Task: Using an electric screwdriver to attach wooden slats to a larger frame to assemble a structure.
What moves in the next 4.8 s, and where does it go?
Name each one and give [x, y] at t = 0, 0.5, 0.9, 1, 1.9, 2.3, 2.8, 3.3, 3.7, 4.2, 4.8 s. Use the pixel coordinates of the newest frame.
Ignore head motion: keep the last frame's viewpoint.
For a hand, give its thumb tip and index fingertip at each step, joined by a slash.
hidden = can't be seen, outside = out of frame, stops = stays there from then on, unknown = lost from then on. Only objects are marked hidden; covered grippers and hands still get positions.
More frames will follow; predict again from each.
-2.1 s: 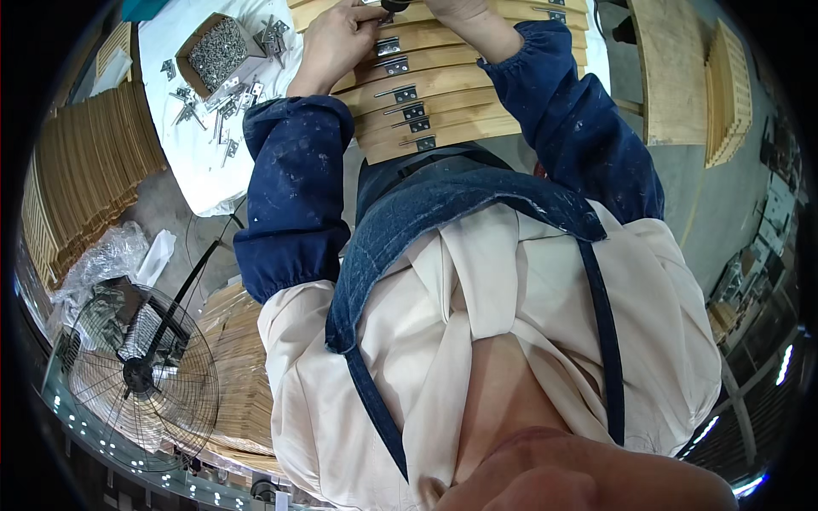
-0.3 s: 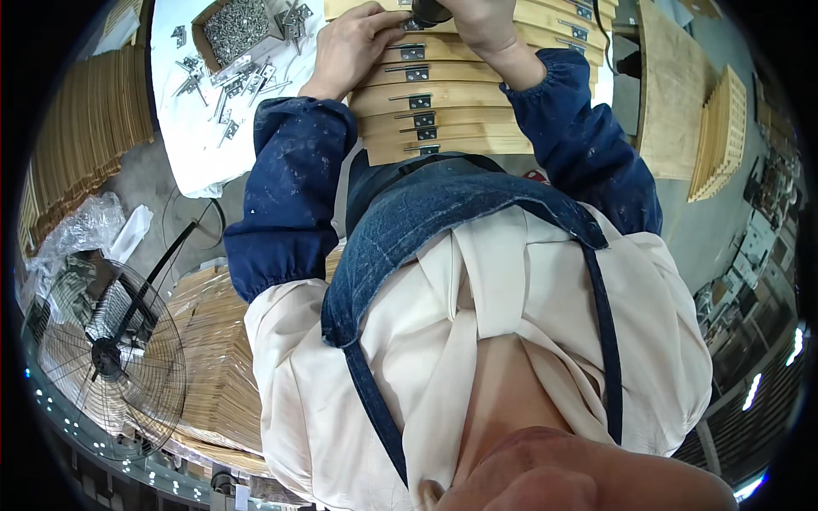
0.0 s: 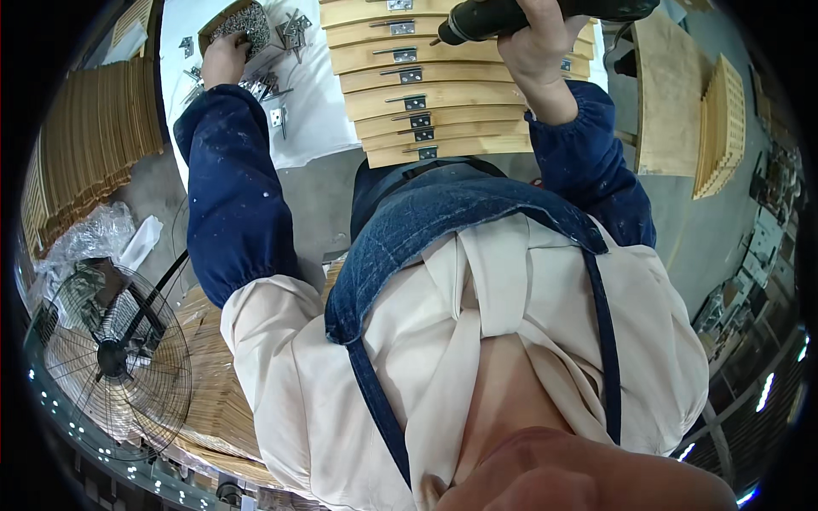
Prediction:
dark green electric screwdriver: [524, 13] [534, 37] [510, 37] [508, 37] [480, 37] hidden hidden hidden [405, 23] [563, 25] [574, 36]
small silver screw: hidden [241, 19] [396, 52] [407, 61] [420, 45] hidden hidden hidden hidden hidden hidden
left hand: [241, 38]/[237, 31] [244, 21]/[242, 19] [378, 55]/[384, 43] [386, 57]/[393, 46] [404, 47]/[414, 41] [380, 33]/[385, 24] [382, 35]/[394, 29] [373, 31]/[385, 18] [376, 29]/[384, 12] [395, 17]/outside [382, 17]/outside
right hand: outside outside outside outside outside outside outside outside outside outside [585, 0]/outside

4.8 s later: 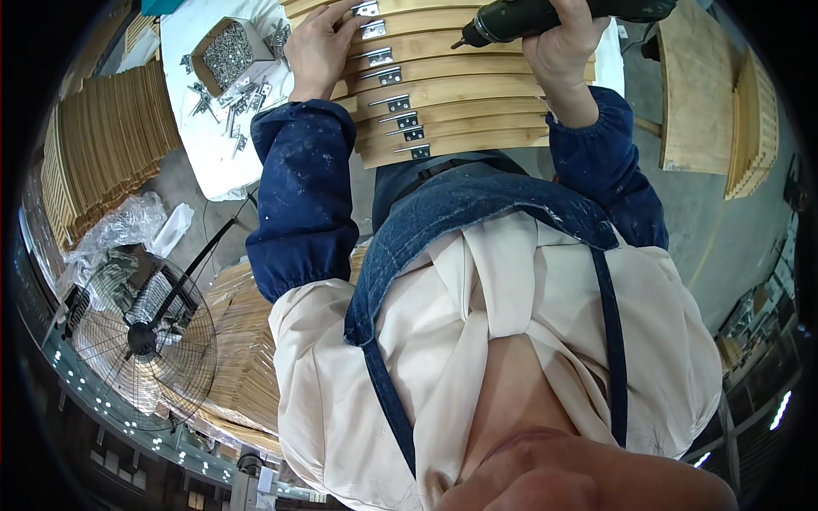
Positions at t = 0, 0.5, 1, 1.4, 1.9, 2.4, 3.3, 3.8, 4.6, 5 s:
dark green electric screwdriver: [547, 14] [558, 14] [546, 20] [534, 21] [515, 20] [508, 19] hidden hidden hidden hidden
small silver screw: hidden hidden hidden [237, 46] [374, 34] [404, 47] hidden hidden hidden hidden
left hand: [360, 18]/outside [239, 53]/[236, 49] [241, 45]/[239, 42] [240, 44]/[237, 40] [359, 41]/[366, 29] [384, 48]/[398, 40] [377, 14]/[389, 0] [363, 18]/outside [365, 16]/outside [370, 16]/[372, 2]

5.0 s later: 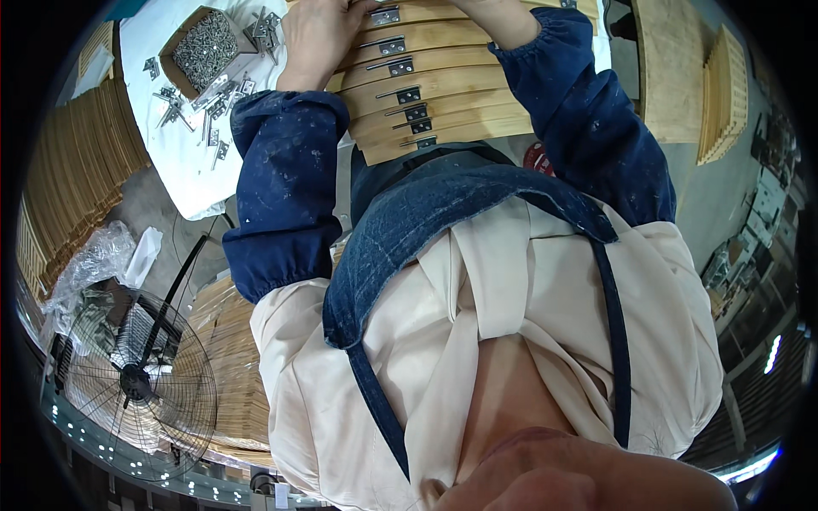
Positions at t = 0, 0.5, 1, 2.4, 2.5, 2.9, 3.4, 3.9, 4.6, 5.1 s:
left hand: [368, 2]/outside [372, 2]/outside [227, 18]/[220, 13] [376, 19]/[390, 5] [378, 19]/[392, 6] [372, 20]/[386, 4] outside [356, 4]/outside outside outside

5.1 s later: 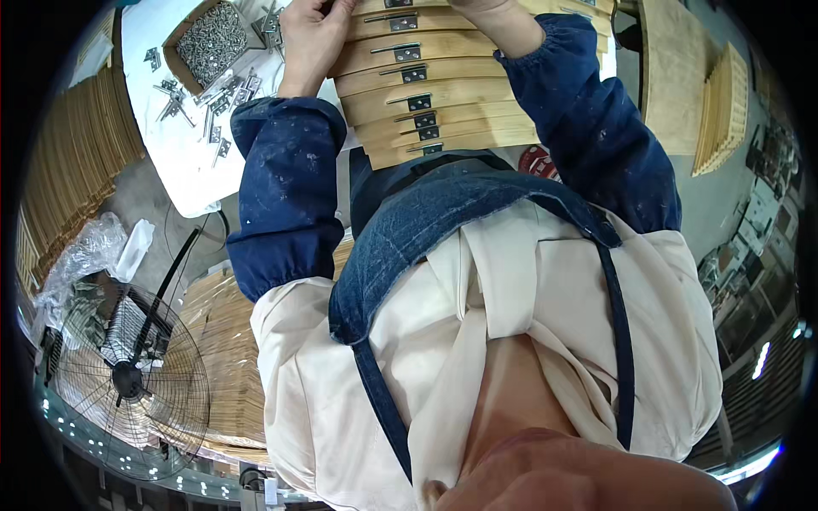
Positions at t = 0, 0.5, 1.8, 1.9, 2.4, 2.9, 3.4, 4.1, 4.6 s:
dark green electric screwdriver: hidden outside [637, 33] [645, 39] [625, 22] outside outside outside [651, 12]
small silver screw: hidden hidden hidden hidden hidden hidden hidden [220, 22] [424, 10]
left hand: outside outside outside outside outside outside outside [222, 28]/[222, 24] [397, 12]/outside
right hand: outside outside [610, 7]/outside [616, 9]/outside outside outside outside outside outside

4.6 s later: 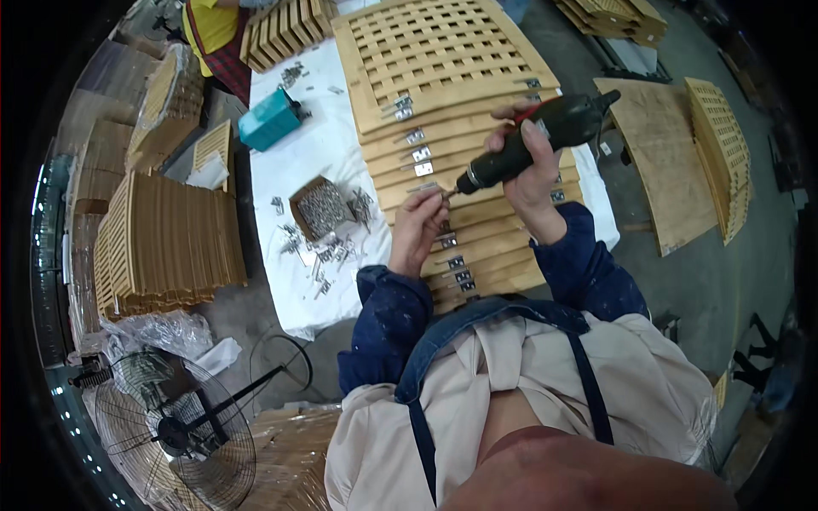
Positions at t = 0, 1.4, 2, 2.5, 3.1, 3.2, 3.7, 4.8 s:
dark green electric screwdriver: [537, 138] [472, 146] [430, 150] [428, 152] [426, 152] [428, 153] [419, 165] [510, 149]
small silver screw: [447, 194] [438, 173] [423, 170] hidden hidden hidden hidden hidden
left hand: [432, 198]/[435, 187] [430, 179]/[434, 171] [422, 165]/[427, 158] [422, 167]/[427, 161] [420, 174]/[417, 165] [423, 174]/[420, 165] [417, 176]/[415, 171] [327, 195]/[328, 192]
right hand: [523, 123]/[519, 103] [489, 91]/[474, 64] [408, 102]/[409, 84] [403, 111]/[407, 89] [401, 115]/[404, 97] [404, 116]/[406, 100] [390, 130]/[388, 109] [506, 113]/[504, 90]

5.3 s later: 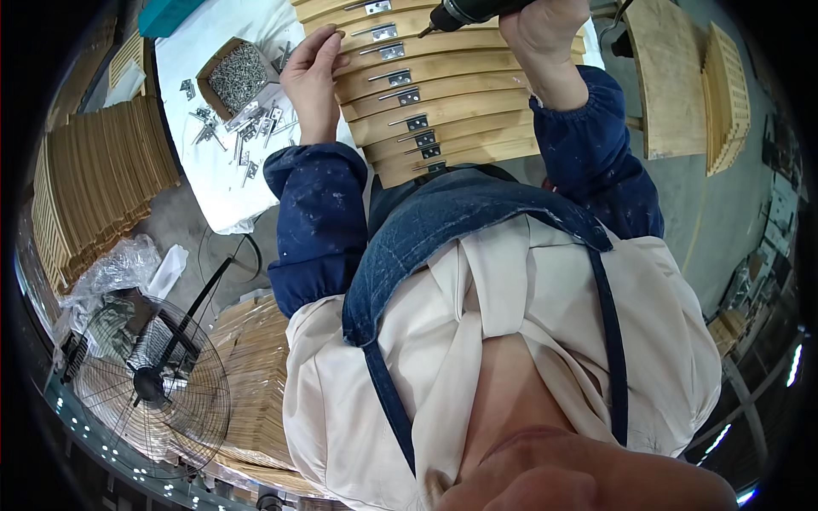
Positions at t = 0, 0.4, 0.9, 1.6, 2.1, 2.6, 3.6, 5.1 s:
dark green electric screwdriver: [479, 8] [503, 19] [529, 33] [528, 38] [593, 36] outside [456, 3] hidden
small silver screw: [341, 32] hidden hidden hidden hidden [416, 54] [389, 45] hidden
left hand: [335, 38]/[334, 28] [476, 99]/[485, 89] [479, 111]/[505, 93] [475, 103]/[489, 92] [472, 97]/[474, 90] [395, 56]/[402, 45] [371, 50]/[382, 37] [352, 16]/[354, 8]
right hand: outside outside [662, 4]/outside [650, 5]/outside [640, 4]/outside outside outside outside

